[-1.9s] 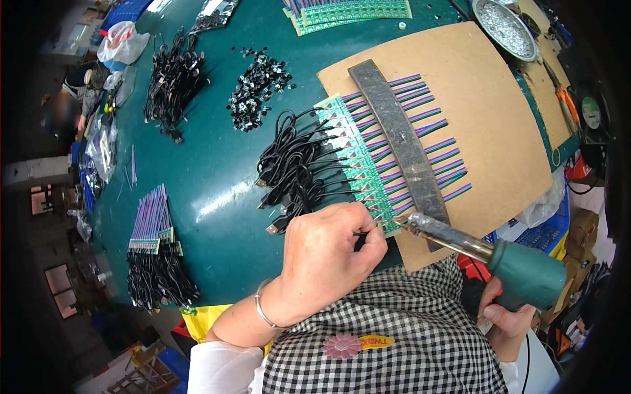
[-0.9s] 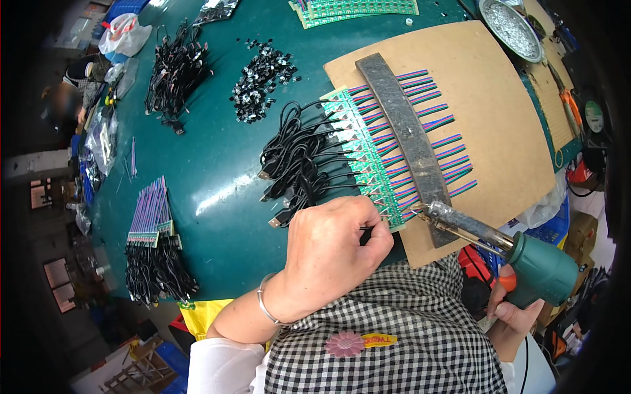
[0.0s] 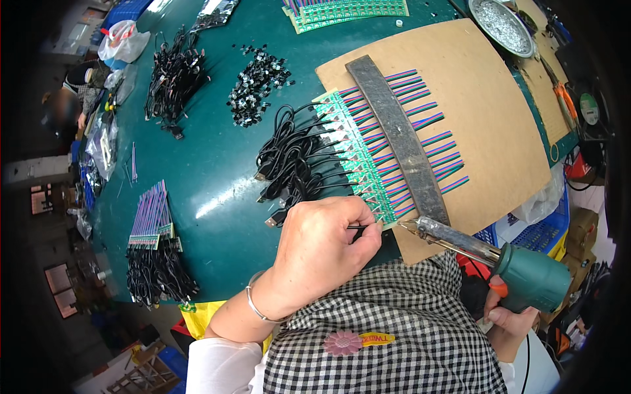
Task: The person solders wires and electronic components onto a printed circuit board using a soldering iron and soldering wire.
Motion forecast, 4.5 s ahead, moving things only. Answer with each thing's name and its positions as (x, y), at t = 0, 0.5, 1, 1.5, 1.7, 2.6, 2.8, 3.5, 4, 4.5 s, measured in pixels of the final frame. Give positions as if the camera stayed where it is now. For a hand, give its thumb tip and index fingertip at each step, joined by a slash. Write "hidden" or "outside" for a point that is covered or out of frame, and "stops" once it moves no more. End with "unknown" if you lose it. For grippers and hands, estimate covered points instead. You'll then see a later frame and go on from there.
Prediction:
green soldering gun: (520, 272) (510, 271) (530, 262) (512, 273) (536, 247) (496, 150) (550, 161) (546, 114) (608, 181) (537, 222)
green circuit board strip with ribbon wires and black cables: (358, 156) (358, 156) (358, 156) (358, 156) (358, 156) (344, 182) (330, 126) (395, 155) (400, 160) (400, 160)
dark flat metal bar: (403, 141) (403, 141) (403, 141) (403, 141) (403, 141) (442, 123) (509, 138) (510, 93) (515, 109) (515, 109)
left hand: (374, 225)/(365, 228) (373, 227)/(366, 229) (372, 226)/(365, 229) (373, 225)/(365, 229) (358, 235)/(355, 232) (302, 122)/(296, 135) (234, 99)/(235, 112) (390, 217)/(396, 245) (356, 162)/(345, 155) (364, 158)/(348, 151)
right hand: (489, 316)/(506, 271) (478, 315)/(497, 274) (496, 306)/(509, 261) (479, 316)/(499, 274) (497, 303)/(516, 246) (467, 194)/(506, 153) (516, 190)/(550, 178) (521, 149)/(550, 121) (574, 226)/(585, 181) (518, 277)/(529, 222)

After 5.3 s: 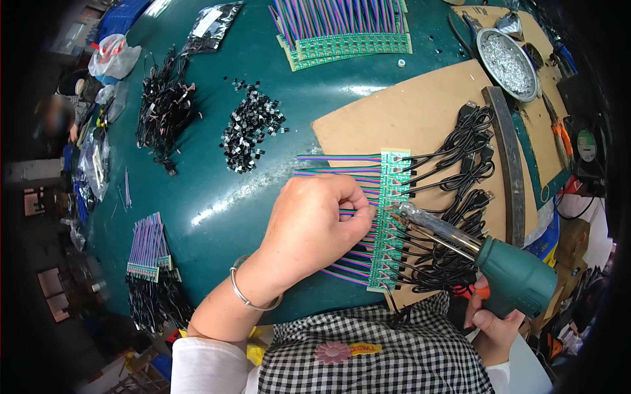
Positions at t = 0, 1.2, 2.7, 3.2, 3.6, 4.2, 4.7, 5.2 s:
green soldering gun: (503, 270) (503, 270) (585, 162) (573, 220) (577, 223) (580, 227) (578, 234) (579, 248)
green circuit board strip with ribbon wires and black cables: (391, 221) (391, 221) (391, 221) (391, 221) (391, 221) (391, 221) (382, 224) (460, 280)
left hand: (364, 210)/(355, 211) (363, 213)/(355, 216) (354, 209)/(345, 213) (359, 208)/(346, 211) (341, 212)/(338, 213) (313, 241)/(307, 245) (365, 277)/(362, 273) (363, 317)/(367, 305)
right hand: (476, 316)/(490, 274) (472, 313)/(485, 278) (565, 180)/(566, 158) (539, 266)/(552, 217) (541, 269)/(554, 219) (544, 267)/(558, 223) (539, 272)/(556, 232) (543, 263)/(562, 235)

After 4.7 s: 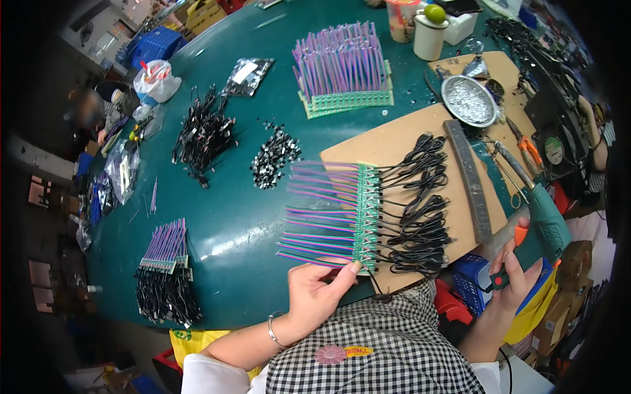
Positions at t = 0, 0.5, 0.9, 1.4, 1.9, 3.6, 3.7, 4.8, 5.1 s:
green soldering gun: (542, 213) (552, 229) (503, 190) (511, 178) (509, 179) (485, 179) (485, 177) (431, 219) (385, 223)
green circuit board strip with ribbon wires and black cables: (367, 219) (423, 244) (368, 317) (115, 326) (166, 259) (150, 271) stops
dark flat metal bar: (471, 180) (471, 180) (471, 180) (471, 180) (471, 180) (471, 180) (471, 180) (384, 190) (368, 189)
green circuit board strip with ribbon wires: hidden hidden hidden hidden hidden (352, 99) (353, 99) (347, 213) (345, 214)
left hand: (356, 266)/(354, 265) (353, 284)/(356, 274) (291, 313)/(293, 309) (75, 320)/(79, 317) (146, 249)/(146, 255) (333, 111)/(310, 104) (333, 111)/(311, 104) (327, 172)/(324, 170) (332, 173)/(331, 171)
right hand: (511, 253)/(523, 220) (517, 249)/(533, 224) (472, 222)/(508, 197) (489, 206)/(512, 189) (490, 208)/(515, 190) (473, 214)/(501, 183) (473, 212)/(499, 183) (406, 242)/(433, 215) (385, 239)/(400, 213)

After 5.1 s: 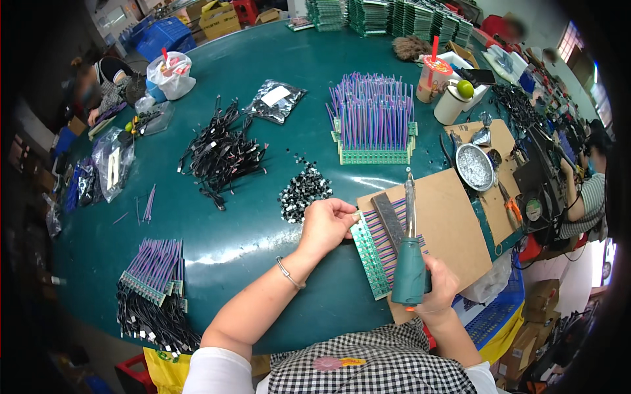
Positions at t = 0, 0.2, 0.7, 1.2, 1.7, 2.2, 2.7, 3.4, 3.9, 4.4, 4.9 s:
green soldering gun: (409, 264) (409, 261) (482, 242) (493, 238) (457, 224) (419, 229) (413, 229) (433, 230) (443, 246) (435, 250) (437, 254)
small black electronic component: hidden hidden hidden hidden (314, 220) (391, 265) (392, 266) (349, 237) (345, 225) stops
left hand: (356, 215)/(354, 213) (357, 218)/(355, 211) (297, 215)/(296, 210) (313, 212)/(308, 208) (311, 224)/(312, 218) (379, 278)/(388, 264) (382, 274)/(388, 262) (347, 233)/(350, 238) (340, 224)/(343, 229) unknown
right hand: (406, 277)/(425, 257) (406, 274)/(425, 255) (451, 268)/(467, 246) (461, 271)/(478, 239) (431, 268)/(440, 235) (395, 274)/(404, 240) (392, 279)/(398, 239) (406, 268)/(408, 259) (426, 283)/(430, 258) (420, 287)/(423, 265) (421, 287)/(429, 273)

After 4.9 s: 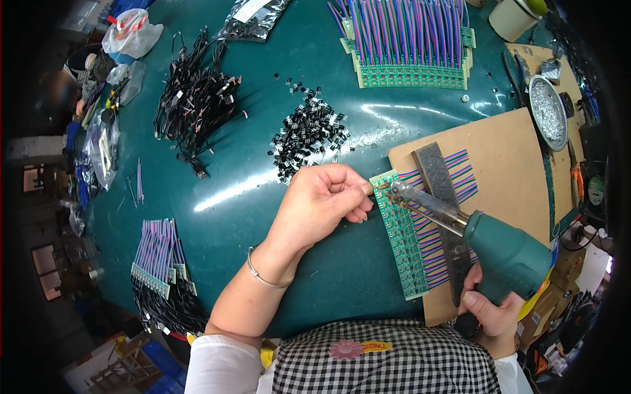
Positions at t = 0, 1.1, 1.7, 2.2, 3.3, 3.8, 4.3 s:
green soldering gun: (496, 247) (533, 237) (487, 223) (478, 252) (504, 251) (514, 251) (503, 254)
dark flat metal bar: (450, 221) (450, 221) (456, 204) (454, 214) (458, 232) stops
small black electronic component: (372, 188) (371, 187) (390, 181) (394, 183) stops
left hand: (364, 186)/(369, 192) (365, 184)/(370, 190) (381, 177)/(384, 183) (386, 180)/(387, 186) stops
right hand: (464, 297)/(478, 269) (482, 290)/(504, 241) (465, 256)/(498, 220) (452, 273)/(486, 238) (469, 303)/(480, 273) (473, 304)/(484, 264) (465, 304)/(479, 270)

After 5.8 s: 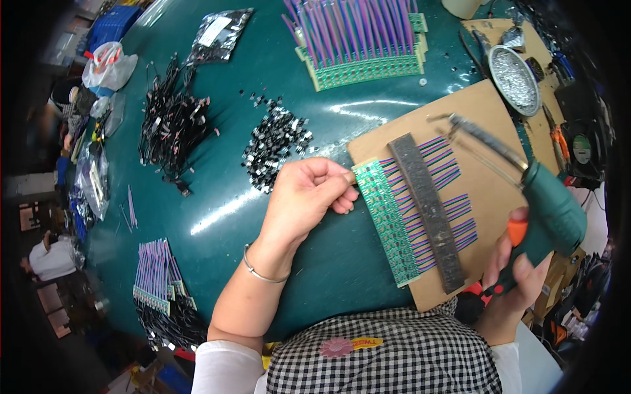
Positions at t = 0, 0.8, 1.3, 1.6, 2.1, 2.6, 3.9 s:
green soldering gun: (546, 199) (564, 187) (555, 194) (542, 197) (484, 200) (456, 202) (492, 230)
small black electronic component: hidden hidden hidden (312, 168) (386, 252) (412, 270) (355, 187)
left hand: (348, 176)/(351, 179) (344, 175)/(348, 179) (271, 174)/(270, 171) (302, 170)/(291, 168) (380, 249)/(368, 236) (408, 274)/(401, 260) (349, 184)/(351, 190)
right hand: (525, 257)/(518, 210) (545, 229)/(539, 189) (534, 246)/(530, 198) (518, 254)/(517, 203) (446, 266)/(457, 235) (422, 270)/(433, 218) (465, 289)/(470, 240)

